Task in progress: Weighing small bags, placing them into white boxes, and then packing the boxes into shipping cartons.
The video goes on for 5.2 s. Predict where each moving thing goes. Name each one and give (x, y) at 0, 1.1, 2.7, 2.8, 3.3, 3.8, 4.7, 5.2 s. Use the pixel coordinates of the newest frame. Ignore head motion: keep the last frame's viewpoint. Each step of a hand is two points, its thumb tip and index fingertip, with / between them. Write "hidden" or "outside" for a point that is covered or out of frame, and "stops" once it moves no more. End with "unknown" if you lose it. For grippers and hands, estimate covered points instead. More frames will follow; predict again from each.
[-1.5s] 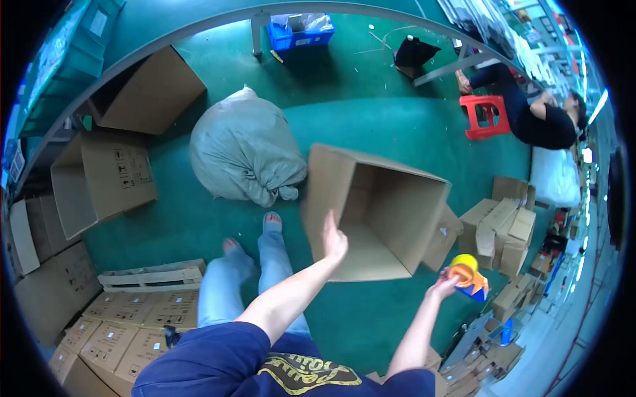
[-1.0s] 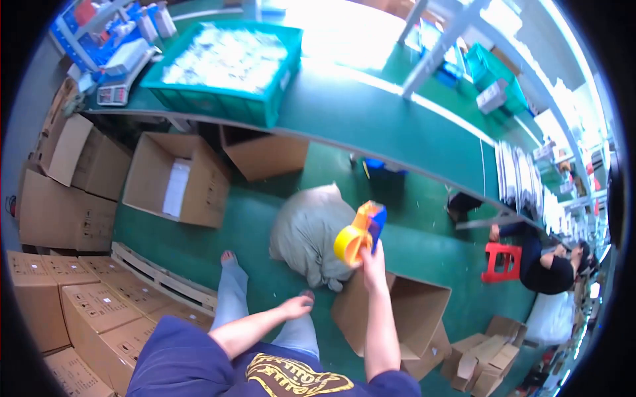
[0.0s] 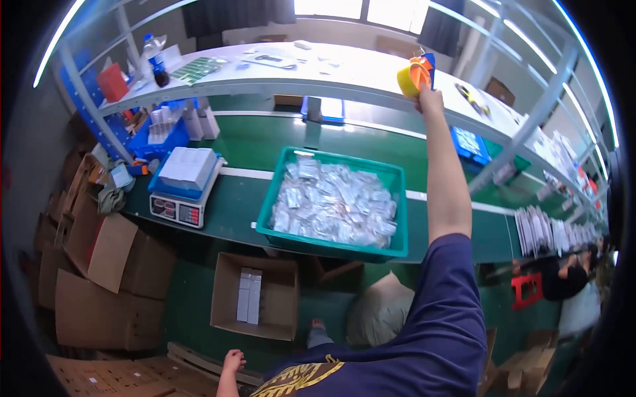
orange and blue dispenser with yellow tape: (416, 76) (363, 57) stops
white product box: (194, 123) (194, 123) (198, 117) (207, 119) (162, 118) (143, 141) (131, 154) (135, 159)
white product box: (209, 121) (209, 121) (226, 123) (253, 126) (265, 184) stops
small clear bag of parts: hidden hidden hidden hidden hidden (317, 185) (132, 153) hidden
left hand: (239, 352)/(239, 351) (146, 244)/(149, 242) (191, 118)/(194, 108) (203, 125)/(205, 106) (162, 127)/(154, 108) (144, 153)/(135, 129) (129, 162)/(135, 148) (137, 160)/(145, 149)
right hand: (424, 79)/(419, 87) (218, 215)/(220, 211) (228, 114)/(230, 111) (246, 128)/(253, 126) (296, 209)/(310, 196) (313, 172)/(325, 180) (128, 153)/(139, 145) (141, 148)/(144, 147)

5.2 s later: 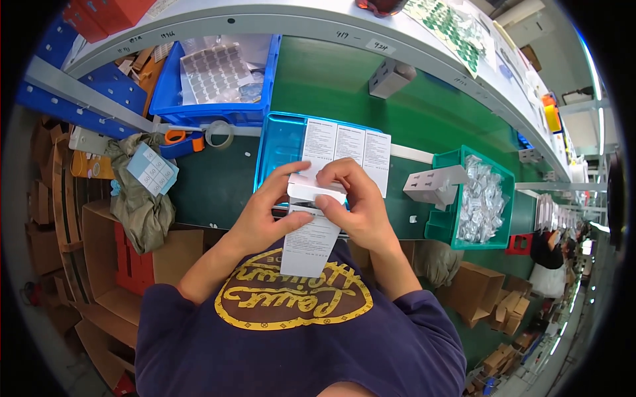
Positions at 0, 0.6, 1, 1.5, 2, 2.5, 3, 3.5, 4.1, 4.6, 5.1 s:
white product box: (312, 226) (292, 158) (333, 133) (305, 142) stops
white product box: (391, 78) (391, 78) (391, 78) (391, 78) (329, 89) (306, 129) (298, 204) (316, 234) (318, 239) (319, 242) (291, 149)
small clear bag of parts: hidden hidden hidden (471, 215) (493, 235) (368, 136) (308, 198) hidden hidden hidden hidden
left hand: (309, 222)/(309, 184) (265, 163)/(255, 127) (276, 124)/(266, 109) (301, 55)/(309, 59) (327, 83)/(330, 67) (314, 152)/(317, 97) (296, 238)/(289, 176) (321, 222)/(316, 178) (320, 222)/(318, 182) (320, 231)/(309, 182) (291, 118)/(291, 104)
right hand: (325, 199)/(323, 189) (354, 180)/(355, 155) (463, 192)/(468, 186) (463, 219)/(471, 219) (495, 246)/(499, 240) (362, 140)/(393, 133) (320, 252)/(330, 184) (343, 206)/(339, 193) (356, 205)/(328, 191) (336, 219)/(323, 196) (466, 199)/(463, 205)

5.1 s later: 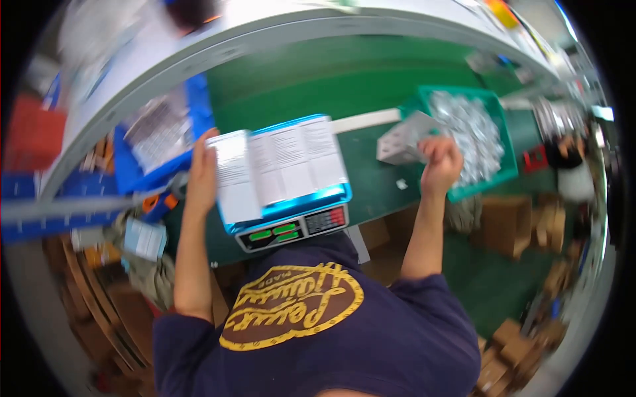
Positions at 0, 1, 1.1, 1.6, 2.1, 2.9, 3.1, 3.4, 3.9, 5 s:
white product box: (404, 141) (420, 139) (441, 136) (344, 153) (267, 220) (282, 252) (280, 250) (285, 250) (276, 152) (384, 172)
white product box: (235, 177) (238, 161) (238, 161) (238, 161) (238, 161) (238, 161) (238, 161) (238, 161) (243, 165) (246, 163)
small clear bag of parts: hidden (473, 179) (480, 177) (355, 154) (278, 212) hidden hidden hidden hidden hidden
left hand: (216, 152)/(215, 137) (412, 157)/(428, 124) (419, 157)/(432, 115) (343, 176)/(322, 107) (282, 251)/(247, 208) (284, 253)/(270, 206) (278, 252)/(258, 199) (282, 251)/(274, 215) (236, 170)/(222, 150) (152, 209)/(157, 198)
right hand: (436, 148)/(434, 157) (469, 178)/(475, 178) (474, 176)/(483, 178) (366, 180)/(368, 156) (302, 256)/(311, 197) (286, 240)/(273, 221) (289, 229)/(270, 209) (298, 246)/(281, 222) (280, 124)/(285, 113) (418, 165)/(412, 162)

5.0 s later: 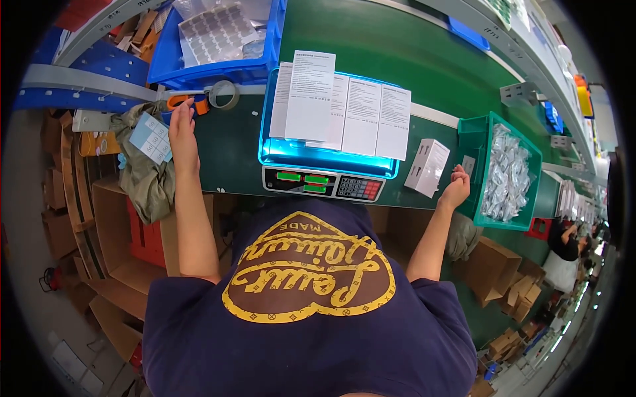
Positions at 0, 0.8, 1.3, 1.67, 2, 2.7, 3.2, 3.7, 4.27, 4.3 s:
row of three white boxes: (362, 117) (362, 117) (362, 117) (362, 117) (356, 123) (421, 294) (418, 258) (403, 249) (377, 228) (374, 226)
white product box: (281, 99) (281, 99) (281, 99) (281, 99) (319, 99) (403, 270) (434, 258) (430, 235) (402, 215) (399, 214)
white product box: (310, 95) (310, 95) (223, 101) (256, 97) (253, 104) (343, 242) (378, 237) (393, 206) (379, 189) (376, 188)
left hand: (182, 106)/(190, 97) (284, 87)/(276, 90) (234, 99)/(224, 89) (263, 93)/(252, 89) (264, 102)/(253, 103) (341, 250)/(337, 216) (382, 243)/(376, 220) (394, 205)/(385, 192) (382, 186)/(377, 180) (381, 187)/(375, 181)
right hand: (458, 175)/(454, 170) (432, 131)/(440, 123) (397, 111)/(417, 97) (386, 104)/(400, 101) (383, 102)/(394, 106) (443, 296)/(454, 297) (428, 258)/(429, 259) (414, 260)/(414, 263) (380, 241)/(379, 246) (376, 240)/(376, 245)

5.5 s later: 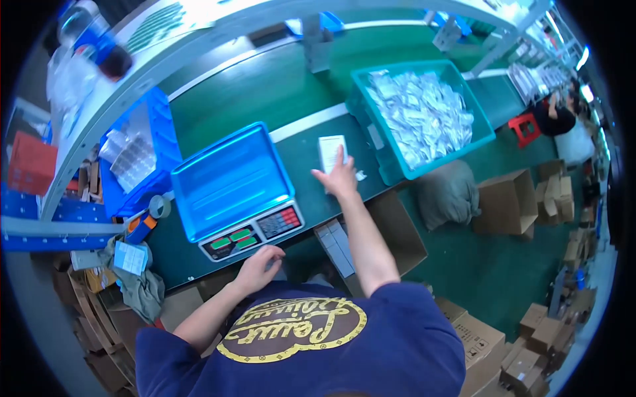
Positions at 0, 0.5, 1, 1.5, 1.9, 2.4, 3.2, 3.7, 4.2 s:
white product box: (334, 159) (186, 199) (190, 204) stops
white product box: (317, 50) (317, 50) (317, 50) (312, 65) (242, 80) (167, 217) (192, 232) (197, 246) (220, 184)
small clear bag of parts: hidden hidden (404, 130) (427, 122) (271, 83) (219, 202) hidden hidden hidden
left hand: (279, 263)/(280, 256) (185, 202)/(177, 193) (285, 74)/(268, 63) (305, 98)/(303, 65) (284, 118)/(252, 78) (215, 240)/(193, 186) (221, 232)/(214, 196) (210, 233)/(194, 206) (193, 204)/(174, 194)
right hand: (323, 174)/(348, 148) (197, 198)/(201, 170) (407, 137)/(409, 131) (425, 124)/(433, 116) (273, 86)/(291, 69) (211, 252)/(242, 182) (208, 201)/(205, 192) (209, 226)/(201, 207) (227, 145)/(226, 145)

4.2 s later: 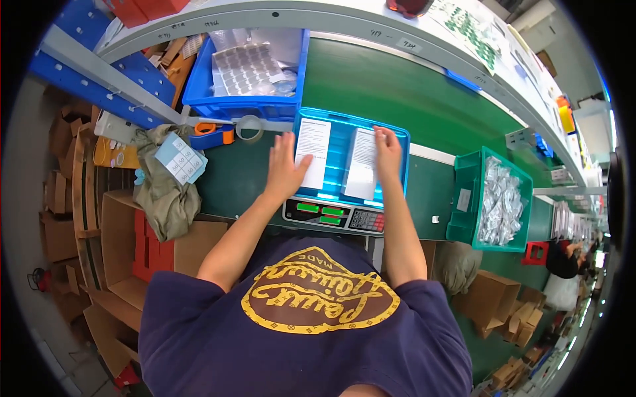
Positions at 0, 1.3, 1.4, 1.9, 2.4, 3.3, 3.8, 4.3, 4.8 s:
white product box: (362, 164) (343, 159) stops
white product box: (519, 139) (519, 139) (519, 139) (519, 139) (519, 139) (496, 145) (477, 153) (423, 173) (332, 239)
small clear bag of parts: hidden hidden hidden (482, 202) (505, 200) hidden hidden (435, 179) (348, 209)
left hand: (312, 159)/(295, 135) (169, 167)/(158, 170) (189, 146)/(180, 144) (435, 137)/(447, 126) (405, 116)/(409, 110) (390, 115)/(395, 106) (426, 138)/(442, 111) (431, 216)/(432, 141) (336, 245)/(333, 208)
right hand: (379, 132)/(375, 129) (470, 177)/(473, 169) (476, 192)/(481, 185) (481, 214)/(487, 201) (506, 207)/(507, 211) (519, 121)/(520, 119) (489, 118)/(494, 115) (450, 204)/(495, 174) (357, 224)/(355, 220)

